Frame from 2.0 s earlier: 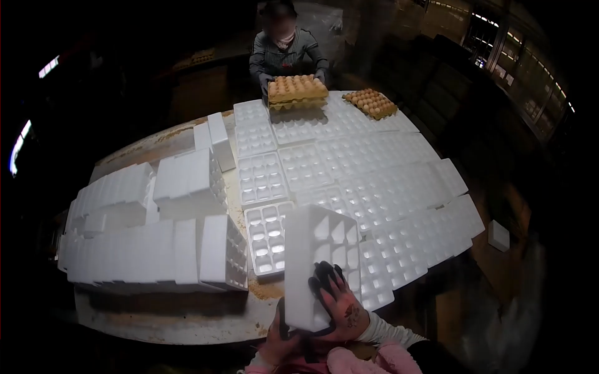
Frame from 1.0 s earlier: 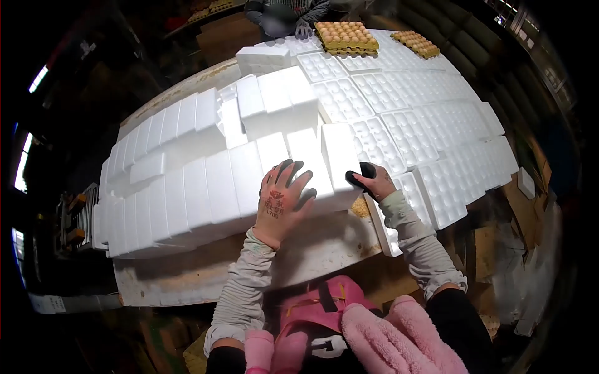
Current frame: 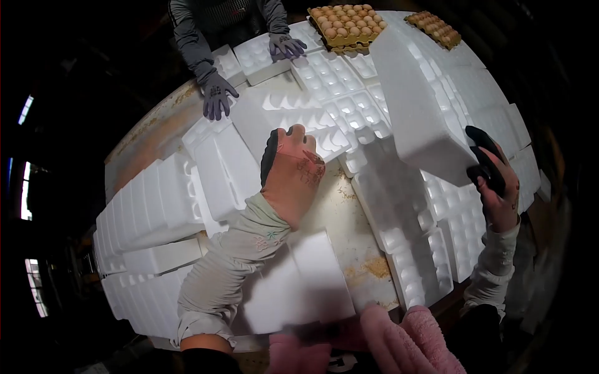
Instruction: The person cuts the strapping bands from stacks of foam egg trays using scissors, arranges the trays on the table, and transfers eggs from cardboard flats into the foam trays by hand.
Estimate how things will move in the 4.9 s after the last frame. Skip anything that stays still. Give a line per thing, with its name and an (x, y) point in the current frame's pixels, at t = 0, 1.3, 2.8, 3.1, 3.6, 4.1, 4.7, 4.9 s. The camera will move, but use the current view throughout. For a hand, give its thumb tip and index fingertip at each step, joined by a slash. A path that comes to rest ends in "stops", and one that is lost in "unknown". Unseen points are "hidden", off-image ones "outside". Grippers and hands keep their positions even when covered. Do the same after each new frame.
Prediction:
white foam egg tray: (421, 103) (351, 96) stops
white foam egg tray: (285, 126) (143, 155) (261, 329) (359, 369) (282, 316) (333, 290) outside (308, 355)
white foam egg tray: hidden (288, 153) (335, 239) stops
white foam egg tray: hidden hidden hidden hidden hidden (285, 326) (199, 372) (244, 356)
left hand: (304, 166)/(298, 162) (168, 186)/(149, 182) (239, 372)/outside outside (283, 337)/(263, 322) outside outside outside
right hand: (475, 179)/(472, 149) (323, 201)/(323, 180) (364, 335)/(377, 326) outside (318, 342)/(336, 326) (376, 314)/(372, 303) outside outside

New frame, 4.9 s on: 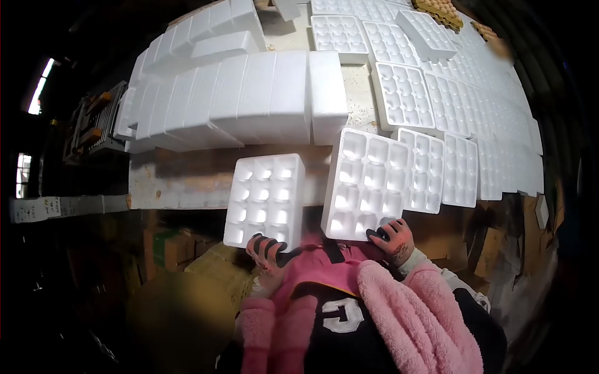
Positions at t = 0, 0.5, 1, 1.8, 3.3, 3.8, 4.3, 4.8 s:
white foam egg tray: (367, 185) (363, 169) (363, 169) (363, 169) (363, 169) (281, 176) (259, 166) (259, 166)
white foam egg tray: (265, 201) (298, 175) (298, 175) (298, 175) (170, 184) (176, 188) (167, 190) (171, 208)
white foam egg tray: (328, 93) (328, 93) (357, 68) (349, 82) (407, 121) stops
white foam egg tray: (290, 93) (290, 93) (299, 46) outside (262, 67) (283, 89) (278, 91) (278, 91)
white foam egg tray: hidden hidden hidden hidden (212, 107) (212, 107) (212, 107) (211, 215)
left hand: (295, 255)/(281, 246) (306, 148)/(310, 119) (303, 88)/(302, 76) outside (190, 204)/(183, 204) (250, 193)/(244, 178) (182, 188)/(169, 179) (152, 226)/(149, 222)
right hand: (378, 240)/(371, 238) (355, 98)/(368, 92) (398, 117)/(393, 107) (383, 114)/(381, 111) (273, 67)/(286, 34) (305, 117)/(295, 102) (214, 120)/(220, 112) (241, 262)/(234, 255)

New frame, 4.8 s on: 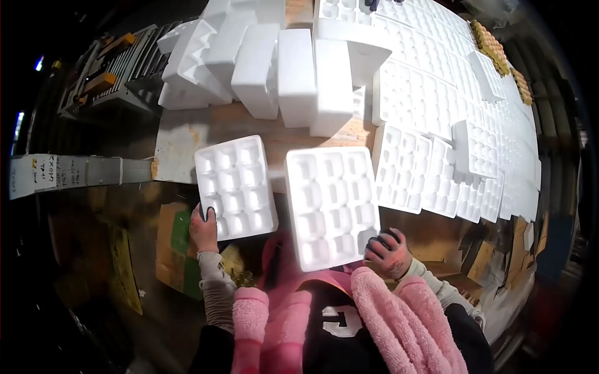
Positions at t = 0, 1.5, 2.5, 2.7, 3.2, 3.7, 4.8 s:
white foam egg tray: (236, 187) (280, 158) (280, 158) (280, 158) (280, 158) (280, 158) hidden
white foam egg tray: (332, 206) (334, 157) (334, 157) (334, 157) (334, 157) (334, 157) hidden
white foam egg tray: hidden (202, 163) (221, 148) stops
white foam egg tray: hidden (116, 157) (172, 144) stops
white foam egg tray: hidden (218, 57) (230, 43) (270, 21) (294, 21) stops
white foam egg tray: hidden (177, 73) (166, 43) (135, 51) (210, 79) (244, 64) (286, 67)
white foam egg tray: hidden (314, 62) (314, 62) (314, 62) (296, 81) (333, 80) (333, 80)
white foam egg tray: (356, 47) (356, 47) (356, 47) (356, 47) (356, 47) (356, 47) (208, 83)
left hand: (210, 209)/(204, 202) (127, 202)/(109, 204) (171, 65)/(150, 54) (130, 88)/(113, 77) (209, 129)/(188, 113) (233, 88)/(227, 91) (150, 90)/(140, 85)
right hand: (373, 258)/(368, 252) (236, 222)/(226, 210) (233, 63)/(245, 52) (264, 36)/(271, 23) (304, 104)/(319, 53) (348, 65)/(353, 29) (232, 110)/(214, 55)

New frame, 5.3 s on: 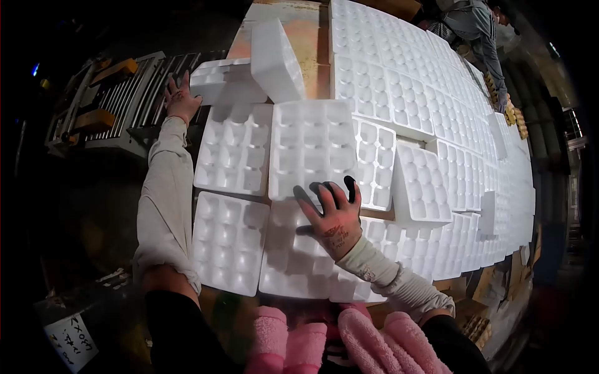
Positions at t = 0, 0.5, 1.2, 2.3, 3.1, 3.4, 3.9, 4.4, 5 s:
white foam egg tray: (493, 213) (493, 213) (493, 213) (493, 213) (500, 210) (442, 77) (482, 118) hidden hidden
white foam egg tray: (421, 184) (421, 184) (421, 184) (427, 188) (409, 169) (409, 169) hidden hidden hidden
white foam egg tray: (227, 81) (209, 63) (243, 67) (243, 67) (243, 67) (243, 67) hidden hidden hidden
white foam egg tray: (277, 61) (272, 32) (304, 64) (304, 64) (304, 64) (304, 64) hidden hidden hidden
left hand: (201, 96)/(187, 70) (195, 88)/(182, 77) (220, 134)/(204, 120) (283, 171)/(281, 140) (401, 272)/(414, 246) (408, 269)/(419, 248) (406, 310)/(422, 282) (431, 314)/(441, 310) (483, 329)/(484, 327)
right hand: (304, 224)/(298, 195) (283, 51)/(292, 46) (338, 214)/(334, 168) (417, 229)/(436, 208) (486, 228)/(495, 226) (437, 125)/(449, 115) (448, 264)/(461, 253) (440, 344)/(445, 345) (454, 354)/(449, 357)

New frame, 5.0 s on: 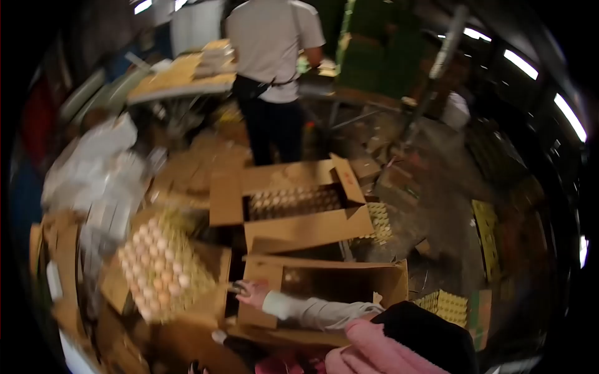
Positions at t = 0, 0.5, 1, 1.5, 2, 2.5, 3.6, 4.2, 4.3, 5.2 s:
stack of cardboard egg flats: (164, 266) (167, 271) (170, 272) (117, 279) (89, 363) hidden hidden hidden hidden hidden
left hand: (204, 370)/(194, 363) (121, 257)/(119, 250) (126, 271)/(125, 266) (104, 320)/(95, 310) unknown
right hand: (237, 297)/(238, 282) (194, 247)/(198, 247) (193, 246)/(199, 247) (143, 269)/(148, 268) (104, 325)/(108, 322) unknown

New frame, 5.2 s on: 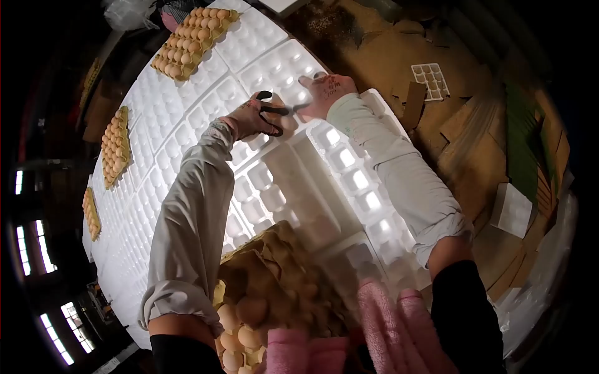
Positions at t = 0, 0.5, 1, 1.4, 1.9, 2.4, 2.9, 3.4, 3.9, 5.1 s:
handful of brown eggs: (239, 177) (283, 112) stops
handful of brown eggs: (278, 137) (314, 93) stops
handful of brown eggs: hidden hidden (226, 319) (153, 325) (169, 330) (185, 313) (250, 239) (307, 175) (307, 175) hidden
handful of brown eggs: hidden hidden (219, 371) outside outside (346, 299) (293, 343) (244, 373) outside hidden
handful of brown eggs: hidden hidden hidden hidden hidden hidden hidden hidden (199, 365) outside
handful of brown eggs: hidden hidden hidden hidden hidden hidden hidden hidden (197, 368) outside
left hand: (277, 133)/(287, 110) (286, 68)/(285, 54) (230, 332)/(211, 308) (135, 329)/(142, 320) (177, 346)/(155, 327) (207, 347)/(189, 322) (319, 169)/(326, 149) (125, 210)/(135, 164) (208, 369)/(186, 358) outside
right hand: (300, 112)/(309, 90) (391, 116)/(408, 101) (257, 324)/(221, 299) (266, 359)/(241, 333) (251, 360)/(220, 347) (395, 197)/(333, 223) (352, 143)/(354, 116) (270, 244)/(244, 211) (197, 373)/(179, 352) outside

